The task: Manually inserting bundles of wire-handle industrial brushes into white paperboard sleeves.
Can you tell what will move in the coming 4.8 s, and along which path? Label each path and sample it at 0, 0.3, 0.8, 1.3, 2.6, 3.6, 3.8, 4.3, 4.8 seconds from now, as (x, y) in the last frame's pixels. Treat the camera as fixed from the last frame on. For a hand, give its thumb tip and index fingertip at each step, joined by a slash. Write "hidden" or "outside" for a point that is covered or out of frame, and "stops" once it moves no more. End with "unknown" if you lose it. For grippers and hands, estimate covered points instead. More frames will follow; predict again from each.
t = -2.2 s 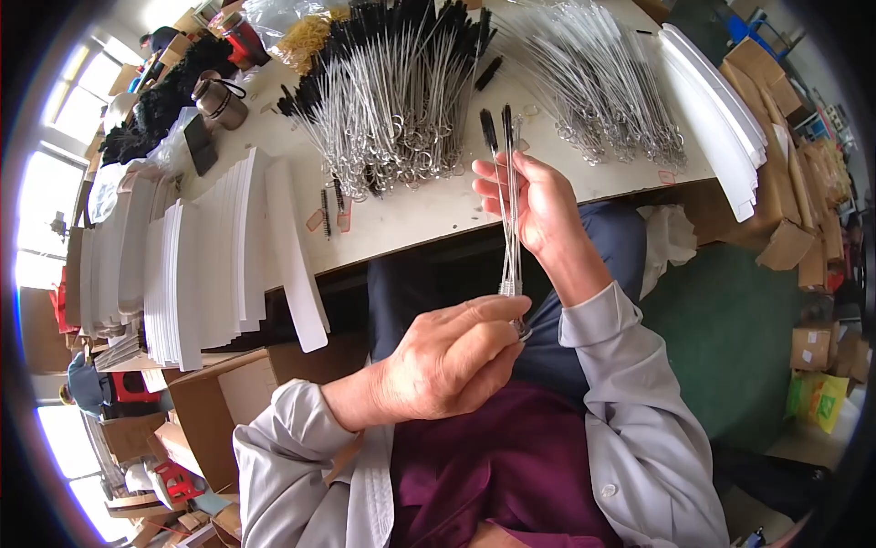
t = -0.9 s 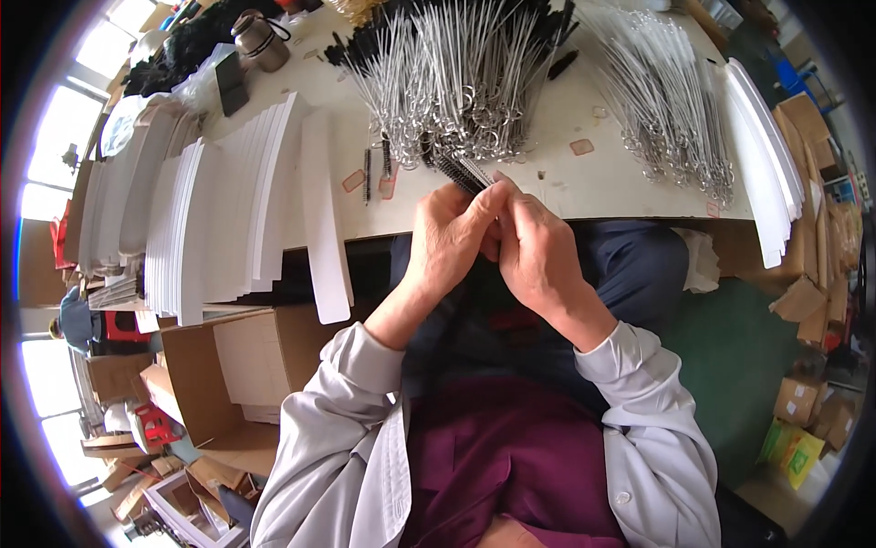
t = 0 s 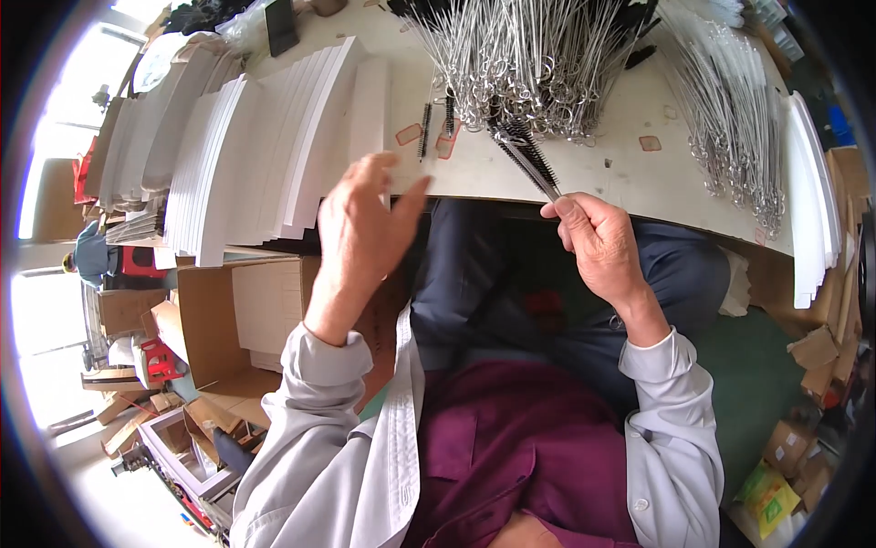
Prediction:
bundle of wire-handle brushes: (550, 189) (543, 192) (523, 224) (504, 257) (512, 233) (526, 228) (514, 239) (531, 241) (548, 246)
white paperboard sleeve: (368, 134) (371, 162) (343, 136) (338, 133) (386, 144) (361, 156) (396, 157) (394, 158) (425, 196)
left hand: (426, 185)/(395, 160) (393, 207)/(351, 194) (354, 167)/(385, 141) (373, 130)/(387, 115) (423, 147)/(445, 148) (393, 145)/(418, 147) (432, 152)/(456, 156) (431, 153)/(466, 157) (497, 243)/(509, 245)
right hand: (557, 200)/(548, 219) (548, 199)/(540, 215) (529, 230)/(529, 235) (512, 265)/(517, 266) (523, 239)/(532, 243) (547, 249)/(555, 244) (528, 257)/(540, 258) (532, 259)/(537, 220) (537, 263)/(544, 219)

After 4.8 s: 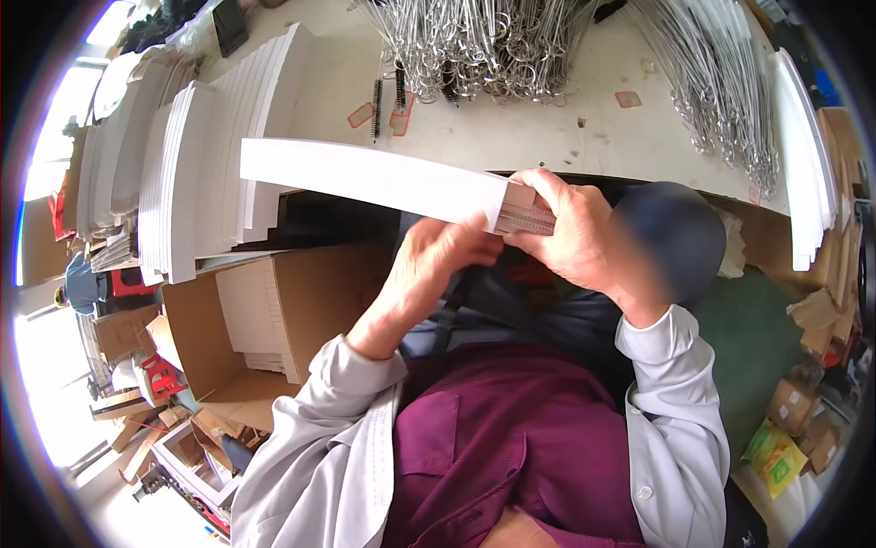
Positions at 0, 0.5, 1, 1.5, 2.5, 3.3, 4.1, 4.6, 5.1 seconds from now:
bundle of wire-handle brushes: (523, 218) (528, 247) (555, 237) (549, 214) (520, 219) (514, 220) (578, 205) (556, 225) (555, 237)
white paperboard sleeve: (381, 178) (376, 208) (446, 263) (479, 258) (472, 263) (468, 260) (522, 245) (507, 251) (509, 252)
left hand: (465, 220)/(481, 220) (447, 248)/(476, 186) (483, 281)/(467, 244) (496, 283)/(471, 244) (487, 273)/(467, 254) (488, 275)/(464, 246) (528, 265)/(517, 223) (518, 272)/(511, 232) (522, 269)/(513, 242)
right hand: (513, 238)/(516, 189) (528, 261)/(525, 214) (591, 203)/(572, 201) (564, 228)/(556, 208) (531, 224)/(521, 231) (527, 229)/(529, 229) (585, 217)/(576, 219) (564, 231)/(581, 182) (555, 246)/(565, 211)

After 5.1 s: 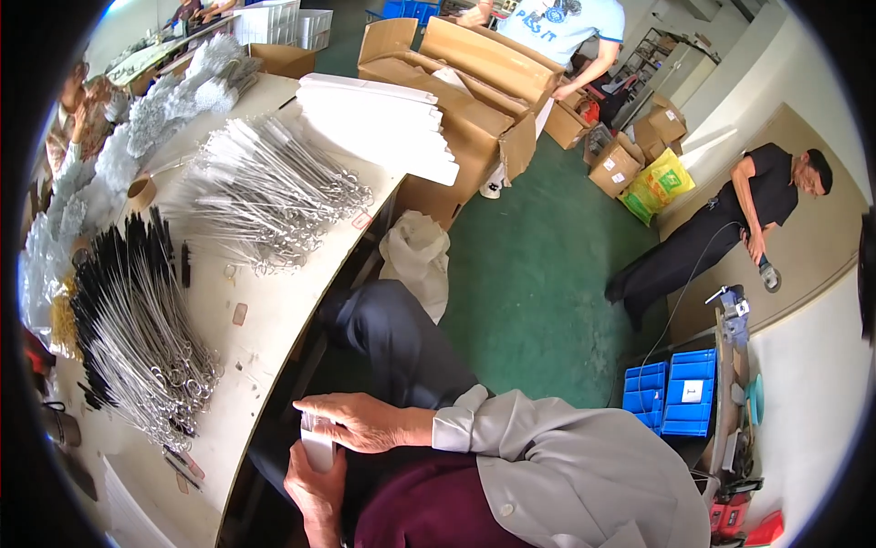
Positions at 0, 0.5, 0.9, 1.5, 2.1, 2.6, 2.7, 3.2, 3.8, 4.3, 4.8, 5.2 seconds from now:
white paperboard sleeve: (319, 456) (331, 452) (330, 454) (331, 449) (333, 447) (331, 450) (331, 450) (332, 439) (217, 454) (206, 464) (203, 479) (211, 472)
left hand: (337, 452)/(312, 449) (350, 447)/(325, 445) (349, 448)/(324, 448) (349, 445)/(325, 446) (350, 444)/(327, 446) (348, 446)/(325, 446) (347, 445)/(325, 446) (347, 434)/(323, 434) (239, 460)/(191, 420) (232, 464)/(193, 428) (238, 447)/(196, 417) (228, 476)/(183, 458)
right hand: (319, 429)/(300, 406) (337, 438)/(321, 418) (339, 442)/(321, 422) (340, 441)/(319, 419) (338, 436)/(319, 417) (337, 441)/(312, 408) (337, 442)/(313, 409) (337, 426)/(317, 395) (330, 317)/(330, 300) (282, 302)/(285, 298) (288, 292)/(292, 290) (282, 293)/(287, 292)

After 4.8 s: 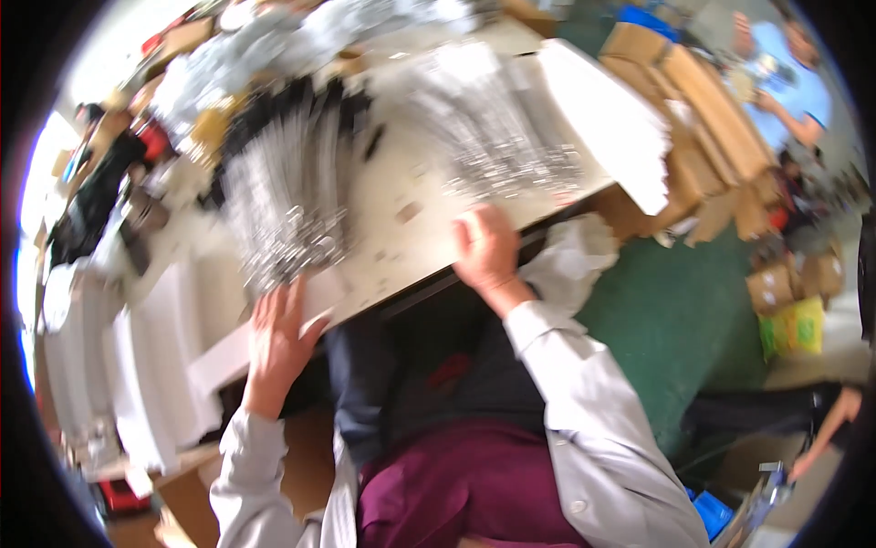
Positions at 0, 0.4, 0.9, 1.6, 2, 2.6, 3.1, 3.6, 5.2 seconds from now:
white paperboard sleeve: (263, 333) (275, 330) (284, 345) (362, 244) (369, 244) (368, 244) (368, 241) (369, 242) (374, 245)
left hand: (317, 324)/(295, 279) (289, 343)/(256, 306) (300, 370)/(270, 336) (375, 255)/(343, 230) (361, 281)/(350, 242) (364, 276)/(356, 243) (364, 276)/(355, 243) (365, 275)/(355, 243) (373, 278)/(363, 245)
right hand: (453, 221)/(457, 221) (447, 219)/(451, 221) (449, 222)/(453, 222) (434, 230)/(439, 229) (433, 227)/(441, 229) unknown

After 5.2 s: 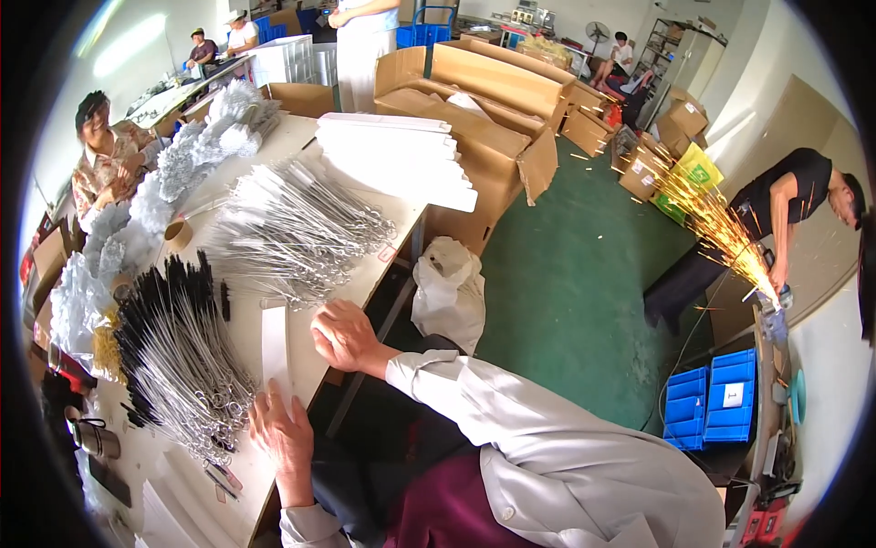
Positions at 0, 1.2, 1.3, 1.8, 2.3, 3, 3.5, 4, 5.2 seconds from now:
white paperboard sleeve: (276, 377) (270, 376) (273, 377) (276, 377) (278, 378) (279, 387) (282, 394) (281, 403) (273, 393)
left hand: (292, 403)/(268, 382) (284, 403)/(262, 381) (286, 402)/(263, 381) (296, 405)/(271, 386) (299, 402)/(269, 381) (298, 405)/(274, 411) (296, 402)/(273, 411) (293, 410)/(273, 418) (287, 397)/(263, 408)

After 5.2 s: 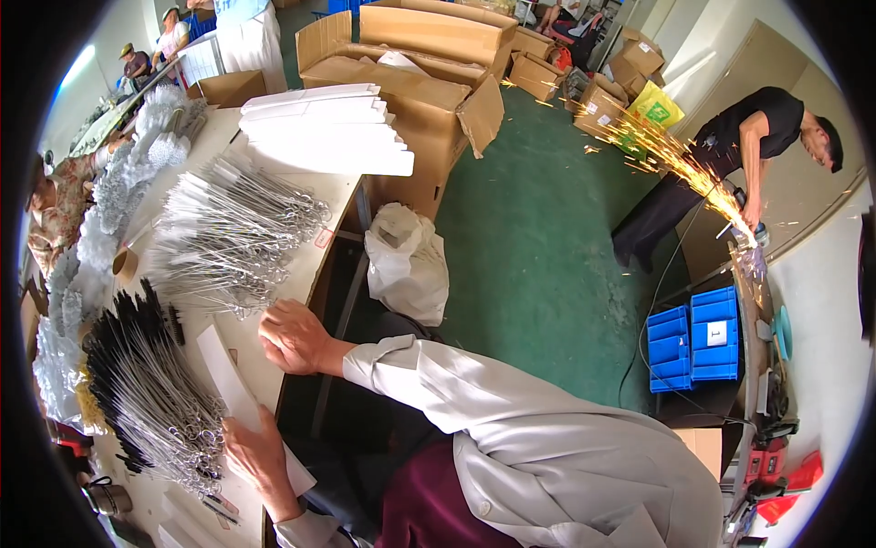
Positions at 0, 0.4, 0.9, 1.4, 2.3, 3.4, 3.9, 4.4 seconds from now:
white paperboard sleeve: (244, 407) (242, 407) (243, 406) (243, 405) (232, 382) (249, 406) stops

